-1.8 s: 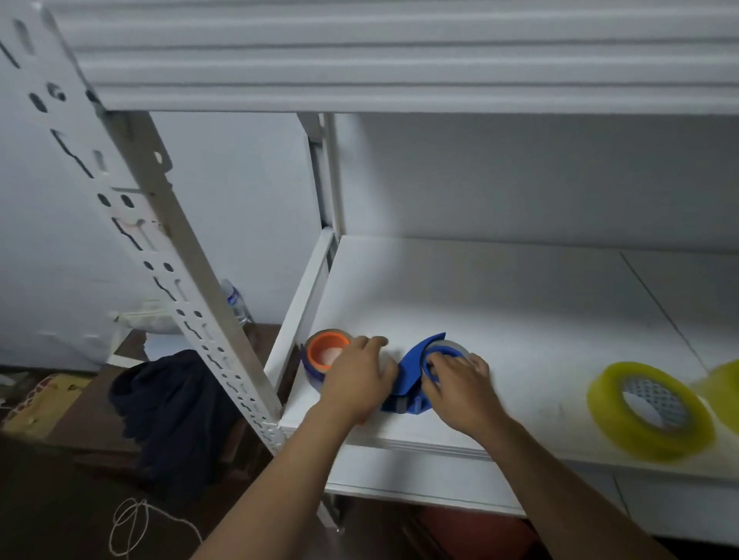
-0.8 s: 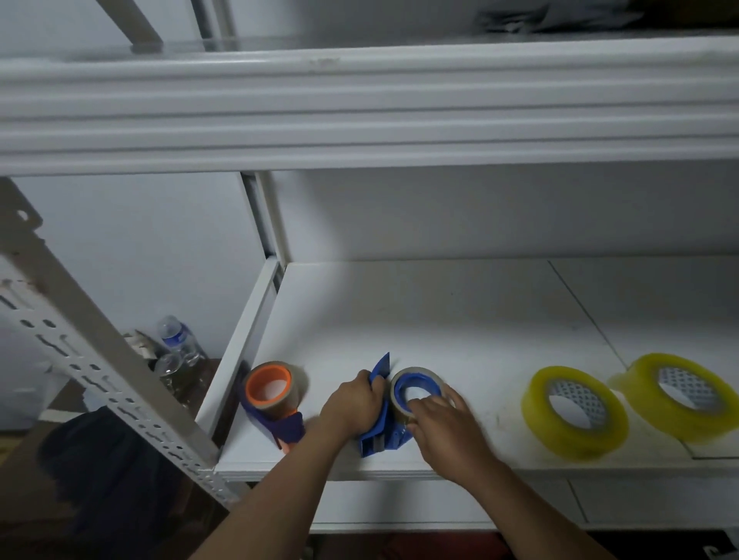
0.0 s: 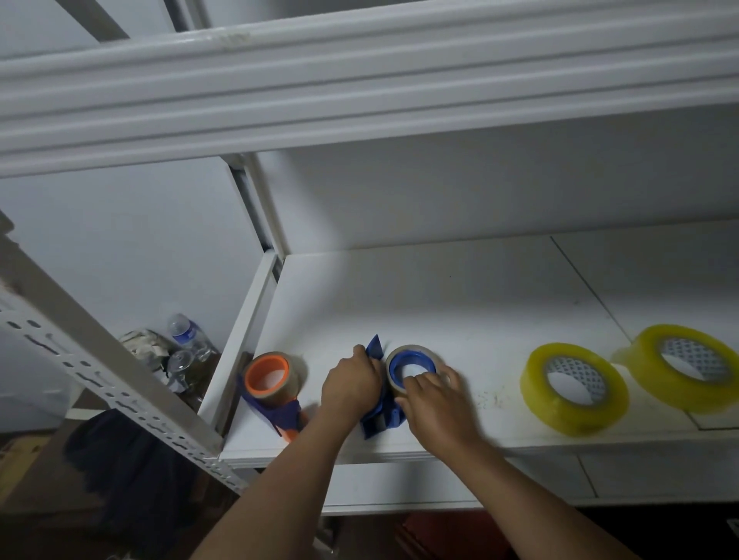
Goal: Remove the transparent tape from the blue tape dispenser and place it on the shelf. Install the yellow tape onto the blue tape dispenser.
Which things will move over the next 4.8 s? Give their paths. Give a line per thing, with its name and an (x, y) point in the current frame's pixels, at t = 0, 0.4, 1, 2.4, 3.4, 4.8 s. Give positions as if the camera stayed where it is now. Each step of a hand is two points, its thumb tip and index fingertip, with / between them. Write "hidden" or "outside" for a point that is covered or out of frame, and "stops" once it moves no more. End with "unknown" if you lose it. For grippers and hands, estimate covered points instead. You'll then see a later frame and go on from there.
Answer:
blue tape dispenser: (385, 393) (383, 394) (391, 390) (397, 393) (422, 395) (422, 395)
small brownish transparent tape roll: (412, 368) (407, 371) (438, 314) (447, 338) stops
large yellow tape roll: (574, 388) (574, 388) (574, 388) (574, 388) (569, 383) (532, 388)
left hand: (372, 354)/(362, 362) (373, 356)/(373, 362) (370, 351)/(374, 349) (384, 358)/(388, 347) (598, 456)/(564, 428) (496, 385)/(500, 391)
right hand: (400, 407)/(411, 405) (398, 397)/(416, 338) (418, 331)/(460, 290) (432, 375)/(430, 358) (618, 407)/(587, 381) (525, 396)/(535, 393)

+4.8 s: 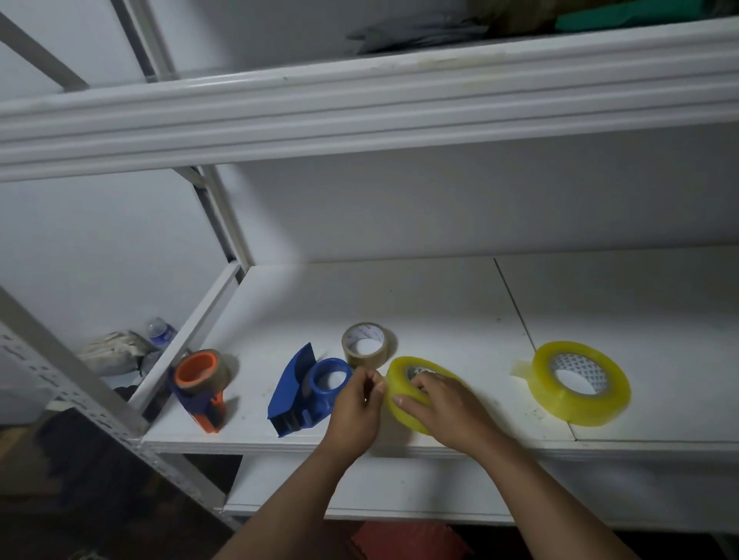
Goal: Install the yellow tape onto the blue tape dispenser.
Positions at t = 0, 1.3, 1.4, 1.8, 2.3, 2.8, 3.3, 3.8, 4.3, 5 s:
blue tape dispenser: (307, 390) (307, 390) (307, 390) (297, 382) (312, 387) (297, 402) (264, 395) (277, 379) (278, 372) (286, 380)
small brownish transparent tape roll: (365, 345) (365, 339) (365, 340) (368, 314) stops
large yellow tape roll: (423, 391) (412, 398) (412, 398) (413, 398) (415, 396) (356, 394) (353, 393) (358, 378) stops
left hand: (380, 385)/(381, 391) (384, 352)/(375, 345) (384, 351)/(371, 354) (360, 352)/(356, 346) (299, 392)/(305, 379) (291, 375)/(302, 355) (295, 404)/(308, 386) (309, 374)/(318, 359) (307, 359)/(308, 372) (328, 373)/(330, 342)
right hand: (396, 394)/(411, 393) (395, 436)/(392, 406) (395, 436)/(394, 405) (394, 436)/(392, 403) (386, 432)/(392, 399) (335, 440)/(348, 417) (332, 439)/(343, 405) (331, 415)/(345, 380) (333, 408)/(344, 375) (333, 409)/(345, 374)

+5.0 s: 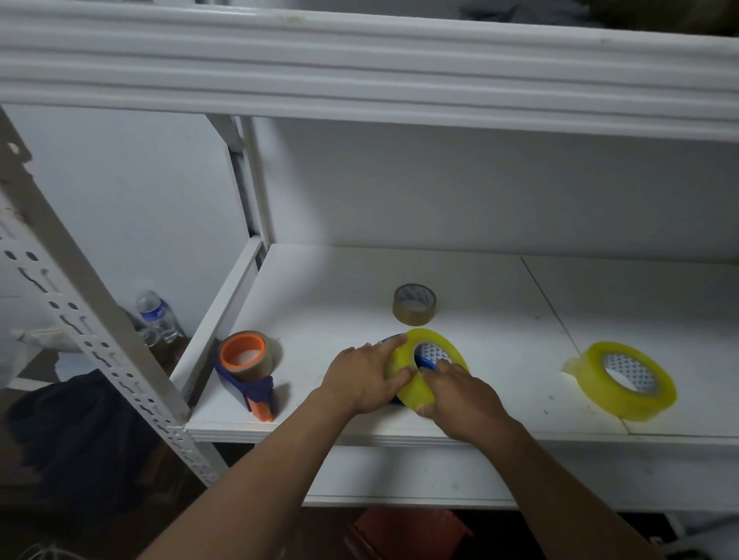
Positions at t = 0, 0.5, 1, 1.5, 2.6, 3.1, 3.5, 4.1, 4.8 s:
blue tape dispenser: (398, 369) (387, 369) (382, 376) (379, 383) (374, 390) (373, 387) (371, 377) (376, 374) (370, 365)
left hand: (410, 363)/(403, 331) (379, 373)/(385, 346) (389, 365)/(380, 337) (406, 334)/(408, 335) (391, 331)/(397, 341) (393, 333)/(405, 343) (341, 308)/(343, 321) (356, 344)/(353, 325) (365, 341)/(362, 329)
right hand: (412, 400)/(417, 364) (421, 400)/(423, 372) (425, 410)/(426, 382) (433, 412)/(430, 377) (422, 413)/(422, 382) (416, 417)/(419, 384) (411, 401)/(425, 381) (413, 398)/(417, 364) (421, 401)/(411, 364)

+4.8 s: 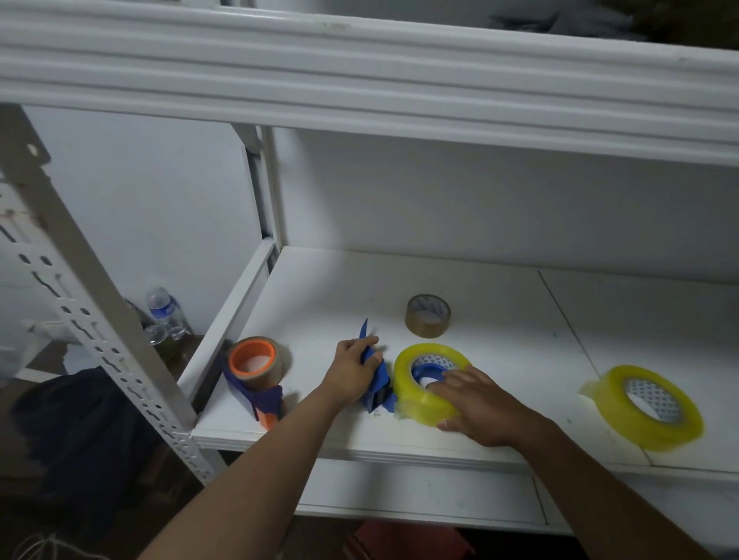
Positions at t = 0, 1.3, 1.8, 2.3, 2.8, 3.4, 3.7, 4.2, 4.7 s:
blue tape dispenser: (382, 379) (381, 382) (382, 383) (385, 383) (380, 372) (385, 366) (388, 363) (383, 381) (380, 388)
left hand: (378, 353)/(374, 340) (376, 350)/(371, 334) (376, 349)/(371, 334) (374, 352)/(366, 334) (396, 401)/(396, 384) (387, 420)/(385, 397) (387, 417)/(387, 395) (362, 412)/(361, 411) (358, 428)/(350, 434)
right hand: (434, 419)/(425, 380) (407, 407)/(421, 392) (417, 418)/(419, 382) (427, 417)/(421, 377) (425, 417)/(420, 379) (423, 417)/(425, 382) (413, 412)/(427, 389) (415, 410)/(427, 393) (410, 417)/(426, 402)

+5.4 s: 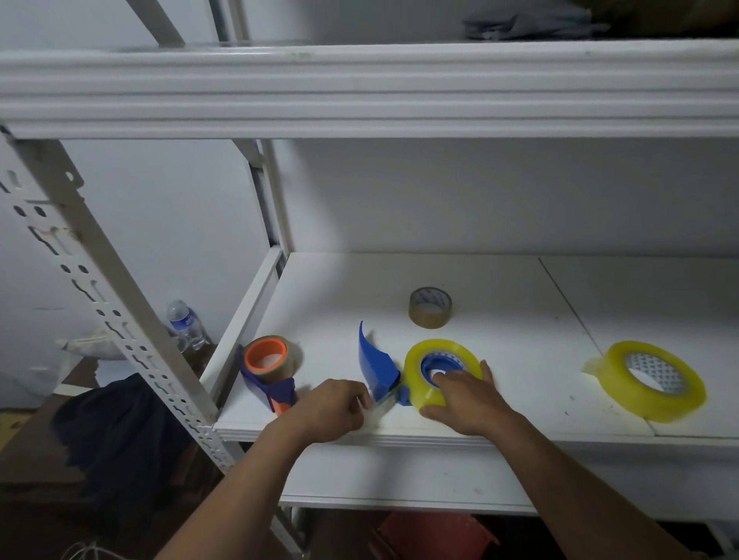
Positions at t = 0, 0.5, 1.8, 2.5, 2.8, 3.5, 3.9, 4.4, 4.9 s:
blue tape dispenser: (388, 374) (388, 372) (397, 368) (401, 364) (402, 362) (409, 356) (411, 355) (410, 363) (410, 362)
left hand: (358, 413)/(368, 405) (335, 391)/(350, 390) (357, 366)/(359, 369) (375, 357)/(378, 371) (394, 369)/(397, 364) (401, 359)/(401, 352) (412, 356)/(403, 354) (412, 368)/(413, 355) (414, 369)/(406, 354)
right hand: (420, 400)/(434, 384) (415, 398)/(432, 383) (416, 400)/(429, 373) (416, 401)/(432, 379) (420, 409)/(429, 381) (409, 401)/(432, 385) (429, 412)/(433, 380) stops

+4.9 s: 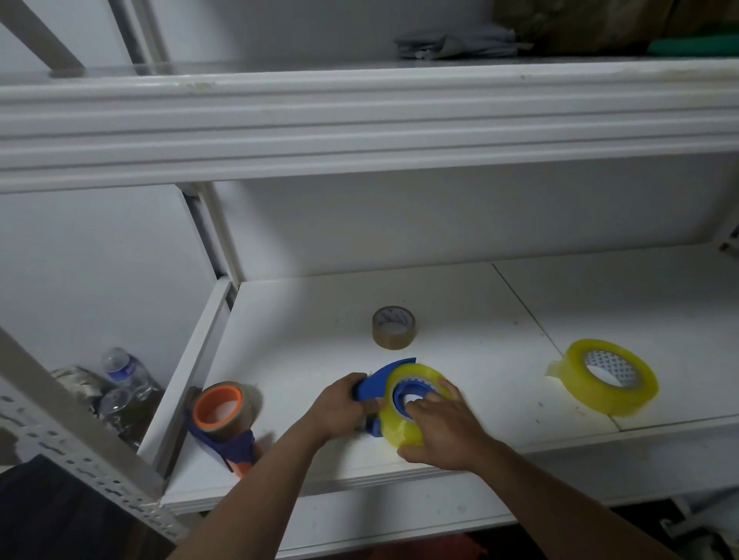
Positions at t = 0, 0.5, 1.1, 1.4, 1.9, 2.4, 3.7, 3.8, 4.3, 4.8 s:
blue tape dispenser: (378, 391) (375, 394) (377, 390) (379, 391) (389, 391) (434, 394) (453, 385) (453, 385) (453, 370) (441, 383)
large yellow tape roll: (416, 402) (415, 402) (413, 400) (414, 399) (424, 402) (456, 372) (473, 364) (473, 364) (474, 362) (462, 362)
left hand: (383, 399)/(373, 383) (378, 396)/(368, 390) (378, 397)/(378, 384) (376, 400)/(373, 397) (381, 403)/(363, 405) (440, 390)/(422, 424) (562, 422)/(544, 391) (561, 428)/(541, 397) (489, 373)/(471, 351) (452, 389)/(431, 390)
right hand: (401, 446)/(410, 417) (399, 443)/(407, 418) (398, 444)/(405, 410) (400, 442)/(407, 411) (412, 449)/(419, 416) (472, 428)/(468, 384) (583, 404)/(594, 378) (582, 412)/(590, 376) (542, 406)/(538, 378) (474, 394)/(461, 364)

